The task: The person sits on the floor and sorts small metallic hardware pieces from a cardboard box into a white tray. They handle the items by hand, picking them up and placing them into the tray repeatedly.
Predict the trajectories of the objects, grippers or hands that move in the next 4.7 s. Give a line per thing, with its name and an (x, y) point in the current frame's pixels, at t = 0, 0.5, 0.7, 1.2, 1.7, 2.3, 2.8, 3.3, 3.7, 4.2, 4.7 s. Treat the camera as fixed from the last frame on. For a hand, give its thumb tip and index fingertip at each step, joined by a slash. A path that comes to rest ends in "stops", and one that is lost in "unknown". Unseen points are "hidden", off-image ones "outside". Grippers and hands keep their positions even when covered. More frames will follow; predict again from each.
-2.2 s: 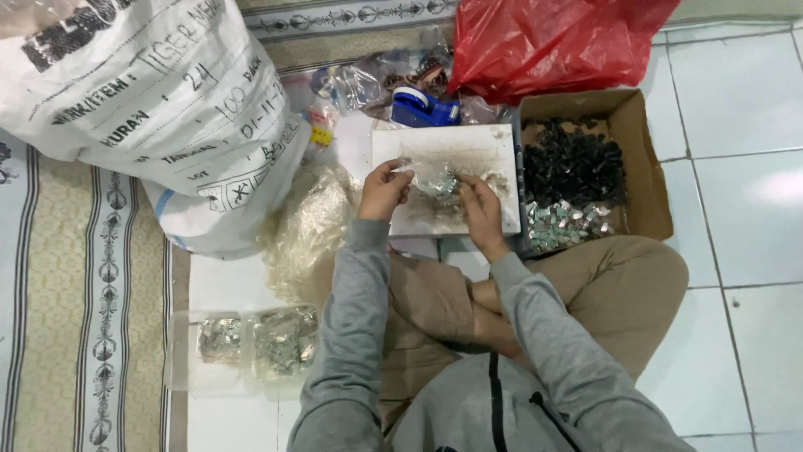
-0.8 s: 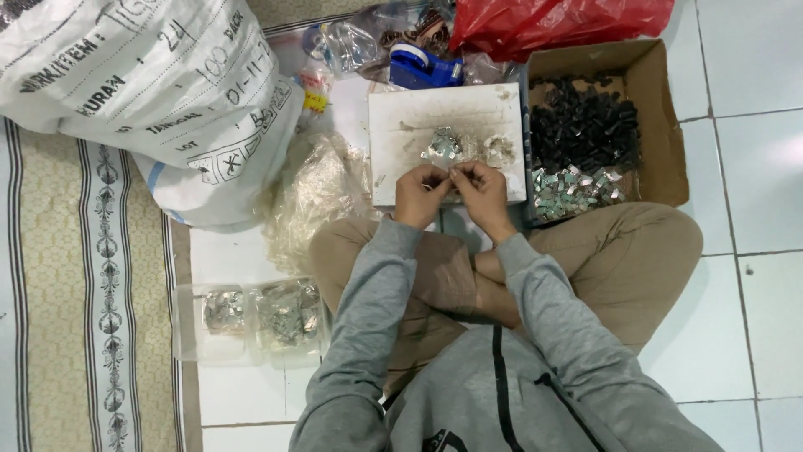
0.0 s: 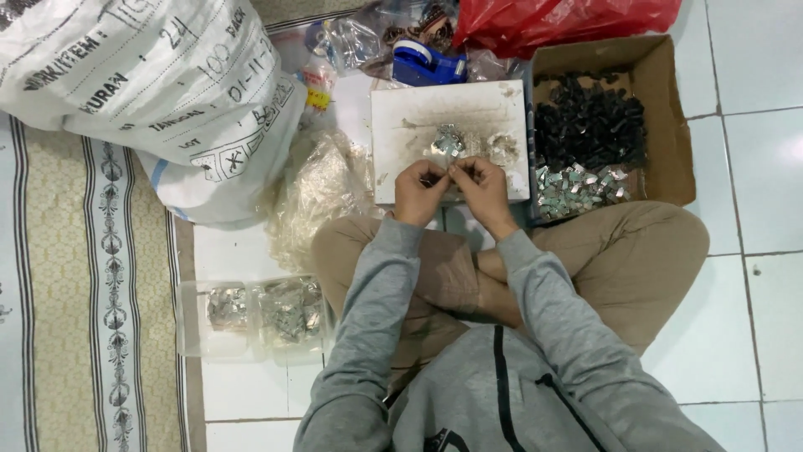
small clear plastic bag: (447, 166) (444, 168) (447, 173) (444, 172) (455, 179) (451, 168) (442, 156) (425, 152) (432, 151) (412, 142) (421, 144)
left hand: (449, 176)/(446, 174) (441, 175)/(438, 175) (440, 173)/(437, 171) (437, 172)/(441, 154) (468, 195)/(464, 154) (471, 181)/(463, 144) (457, 165)/(451, 129) (442, 157)/(435, 127) (448, 157)/(440, 129) (426, 150)/(416, 126) (431, 151)/(423, 127)
right hand: (450, 166)/(451, 168) (455, 169)/(452, 173) (458, 170)/(456, 171) (447, 177)/(443, 172) (469, 172)/(465, 162) (471, 156)/(464, 144) (459, 144)/(448, 125) (443, 152)/(430, 142) (455, 152)/(435, 139) (448, 165)/(446, 127) (452, 154)/(445, 143)

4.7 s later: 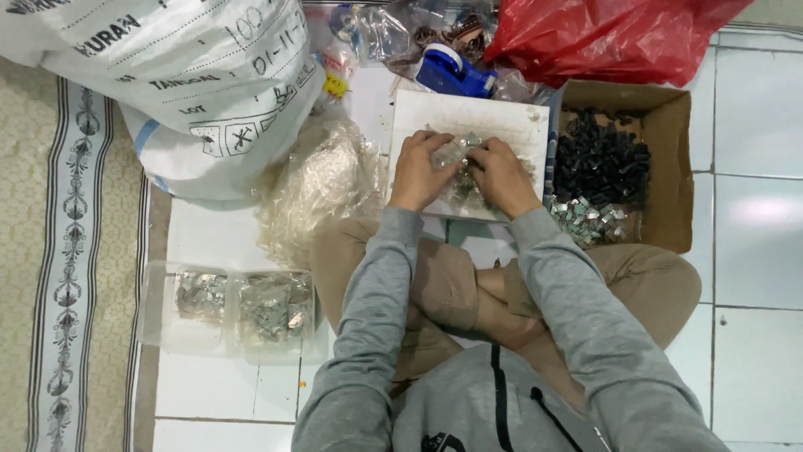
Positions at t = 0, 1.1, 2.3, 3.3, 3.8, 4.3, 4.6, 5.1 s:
small clear plastic bag: (448, 154) (459, 156) (441, 142) (450, 149) (456, 152) (461, 156) (464, 157) (457, 156)
bunch of small silver metal pieces: (468, 157) (483, 130) (469, 156) (473, 167) (479, 162) (492, 155) (490, 131) (483, 152)
left hand: (457, 164)/(453, 138) (473, 166)/(462, 138) (456, 146)/(439, 125) (462, 155)/(447, 133) (468, 161)/(454, 136) (472, 166)/(462, 139) (475, 166)/(464, 139) (468, 162)/(459, 139)
right hand: (474, 169)/(467, 157) (479, 133)/(482, 117) (471, 173)/(487, 144) (485, 184)/(474, 154) (485, 170)/(480, 164) (491, 153)/(493, 143) (482, 130)/(487, 123) (471, 145)/(492, 124)

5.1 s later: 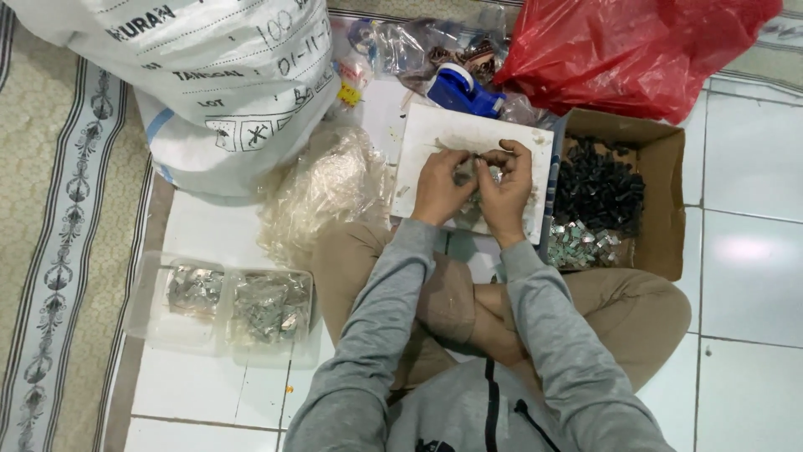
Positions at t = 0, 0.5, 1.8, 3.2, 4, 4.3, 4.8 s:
bunch of small silver metal pieces: (493, 168) (498, 175) (492, 182) (487, 179) (480, 180) (490, 173) (505, 162)
right hand: (481, 160)/(503, 143) (484, 162)/(483, 154) (475, 215)/(472, 207) (478, 193)/(502, 172) (483, 178)/(482, 169) (486, 176)/(487, 159) (500, 163)/(507, 147)

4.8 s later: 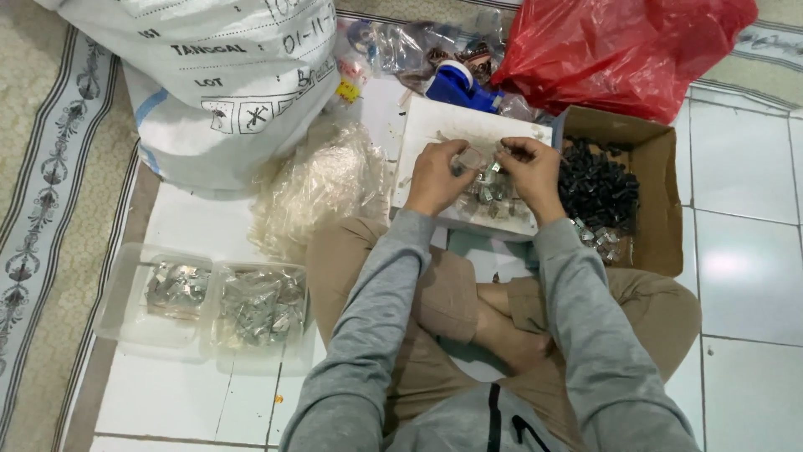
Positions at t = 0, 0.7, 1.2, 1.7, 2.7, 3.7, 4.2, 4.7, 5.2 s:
bunch of small silver metal pieces: (502, 153) (479, 145) (487, 153) (496, 154) (478, 174) (485, 178) (486, 172) (499, 142) (506, 138)
right hand: (496, 157)/(503, 141) (469, 143)/(472, 133) (480, 151)/(477, 142) (490, 148)/(493, 125) (468, 180)/(480, 156) (485, 176)/(490, 161) (486, 177)/(487, 172) (496, 149)/(493, 141) (501, 141)/(496, 130)

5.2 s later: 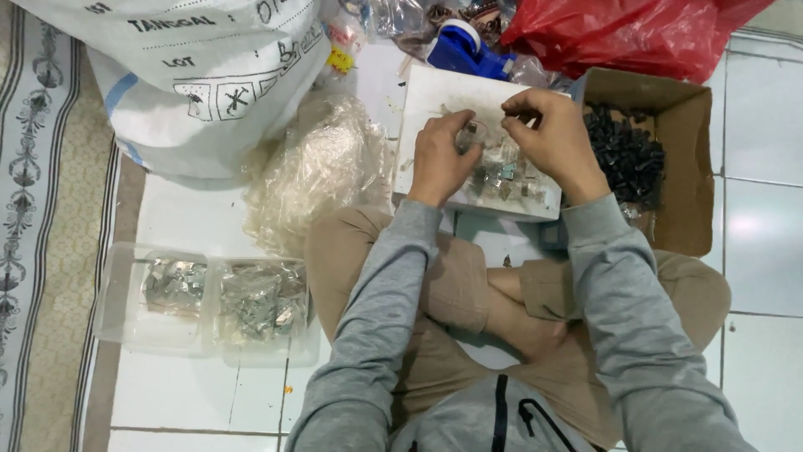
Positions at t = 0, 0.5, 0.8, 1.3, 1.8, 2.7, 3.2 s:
bunch of small silver metal pieces: (518, 118) (504, 161) (503, 159) (501, 161) (518, 138) (490, 131) (496, 164)
right hand: (512, 120)/(506, 107) (501, 176)/(504, 153) (504, 172)/(511, 147) (509, 164)/(510, 153) (529, 139)/(522, 135) (488, 130)/(482, 121) (493, 184)/(494, 152)

